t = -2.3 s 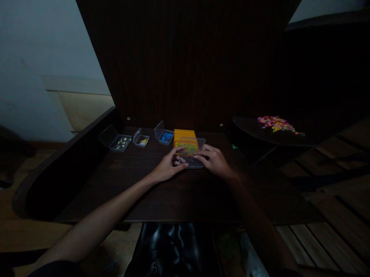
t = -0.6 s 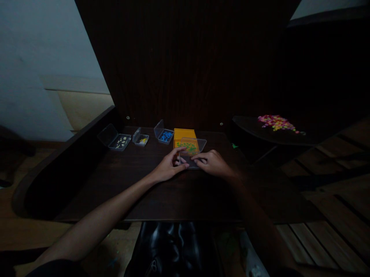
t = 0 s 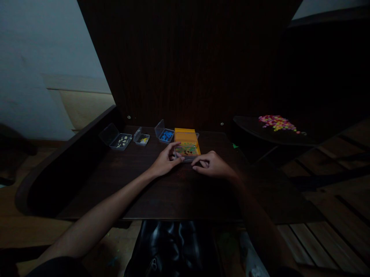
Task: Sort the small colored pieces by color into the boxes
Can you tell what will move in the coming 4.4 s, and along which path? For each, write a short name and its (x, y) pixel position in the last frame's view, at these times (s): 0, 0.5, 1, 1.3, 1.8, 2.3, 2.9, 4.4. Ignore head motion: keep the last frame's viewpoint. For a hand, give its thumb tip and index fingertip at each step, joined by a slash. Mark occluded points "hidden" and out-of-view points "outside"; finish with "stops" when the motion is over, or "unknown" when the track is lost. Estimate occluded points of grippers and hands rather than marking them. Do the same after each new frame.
clear plastic hinged box with dark pieces: (186, 149) (183, 147) (183, 147) (183, 147) (183, 147) (183, 147) (191, 156) (181, 145)
left hand: (185, 159)/(181, 144) (181, 155)/(178, 142) (182, 155)/(178, 142) (181, 155)/(178, 142) (181, 155)/(177, 142) (181, 156)/(178, 142) (190, 167)/(188, 151) (179, 154)/(175, 141)
right hand: (194, 168)/(192, 166) (193, 173)/(190, 173) (192, 171)/(189, 170) (191, 170)/(189, 168) (191, 171)/(189, 170) (193, 173)/(192, 170) (186, 161)/(187, 157) (188, 173)/(186, 169)

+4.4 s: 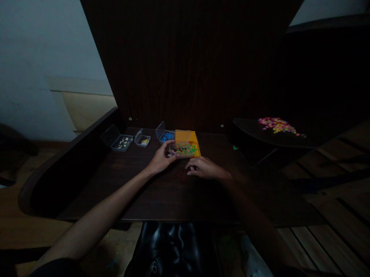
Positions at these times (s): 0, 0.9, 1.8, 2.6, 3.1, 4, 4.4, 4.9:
clear plastic hinged box with dark pieces: (182, 147) (182, 147) (189, 155) (182, 148) stops
left hand: (180, 155)/(175, 142) (180, 156)/(176, 143) (187, 165)/(185, 149) (180, 156)/(176, 143) stops
right hand: (189, 174)/(186, 171) (190, 171)/(188, 171) (194, 163)/(190, 161) (188, 170)/(183, 168) (188, 171)/(182, 168) (187, 173)/(183, 171) (187, 172)/(184, 170) (186, 173)/(180, 170)

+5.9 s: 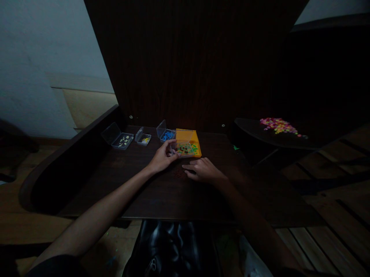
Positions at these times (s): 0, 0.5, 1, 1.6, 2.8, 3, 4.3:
clear plastic hinged box with dark pieces: (182, 146) (182, 146) (182, 146) (183, 147) (187, 152) (190, 155) (182, 146)
left hand: (181, 154)/(177, 141) (181, 154)/(177, 142) (180, 155)/(177, 142) (181, 155)/(177, 142) (186, 162)/(183, 148) (189, 166)/(187, 151) (179, 154)/(175, 142)
right hand: (186, 173)/(182, 167) (187, 171)/(184, 169) (187, 173)/(187, 170) (189, 172)/(185, 170) (190, 160)/(188, 160) (189, 162)/(187, 162) (186, 168)/(181, 163)

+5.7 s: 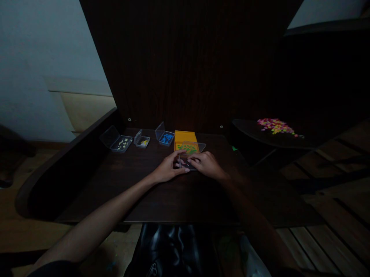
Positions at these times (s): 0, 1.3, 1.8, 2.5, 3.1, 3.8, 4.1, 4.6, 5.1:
clear plastic hinged box with dark pieces: (190, 158) (178, 146) stops
left hand: (189, 171)/(187, 152) (179, 155)/(173, 142) (179, 156)/(174, 142) stops
right hand: (190, 161)/(187, 161) (180, 172)/(176, 172) (183, 172)/(176, 171) (187, 173)/(177, 172) (185, 173)/(179, 169) (186, 176)/(182, 174) (185, 175)/(181, 176) (186, 175)/(183, 175) (184, 175)/(181, 173)

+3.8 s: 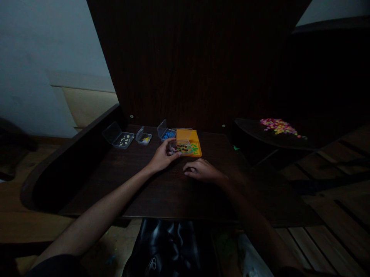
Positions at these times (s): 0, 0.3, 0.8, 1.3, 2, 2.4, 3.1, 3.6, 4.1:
clear plastic hinged box with dark pieces: (181, 145) (181, 145) (182, 145) (182, 145) (182, 145) (182, 146) (183, 146) (186, 149) (189, 153)
left hand: (181, 154)/(177, 140) (182, 154)/(177, 141) (182, 155)/(178, 141) (182, 155)/(178, 141) (183, 156)/(178, 142) (183, 156)/(178, 142) (183, 156)/(179, 142) (185, 159)/(181, 144) (188, 164)/(186, 148)
right hand: (187, 174)/(183, 171) (186, 173)/(182, 173) (187, 172)/(184, 172) (185, 173)/(182, 171) (186, 172)/(184, 173) (189, 172)/(184, 171) (187, 173)/(184, 173) (192, 160)/(190, 160) (195, 158)/(194, 159)

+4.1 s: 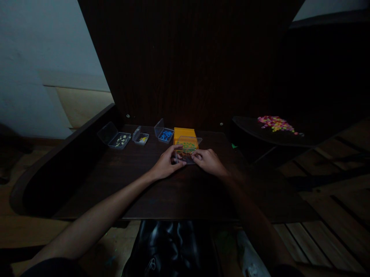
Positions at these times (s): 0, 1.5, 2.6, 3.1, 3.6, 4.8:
clear plastic hinged box with dark pieces: (187, 152) (178, 145) (178, 144) (178, 144) (178, 144) (187, 152)
left hand: (186, 163)/(183, 147) (179, 154)/(173, 140) (179, 154)/(174, 141) (179, 154)/(174, 140) (179, 155)/(174, 141) (187, 165)/(184, 148)
right hand: (193, 157)/(192, 158) (186, 167)/(185, 166) (189, 172)/(187, 170) (184, 170)/(183, 166) (182, 168)/(182, 166) (190, 161)/(189, 161)

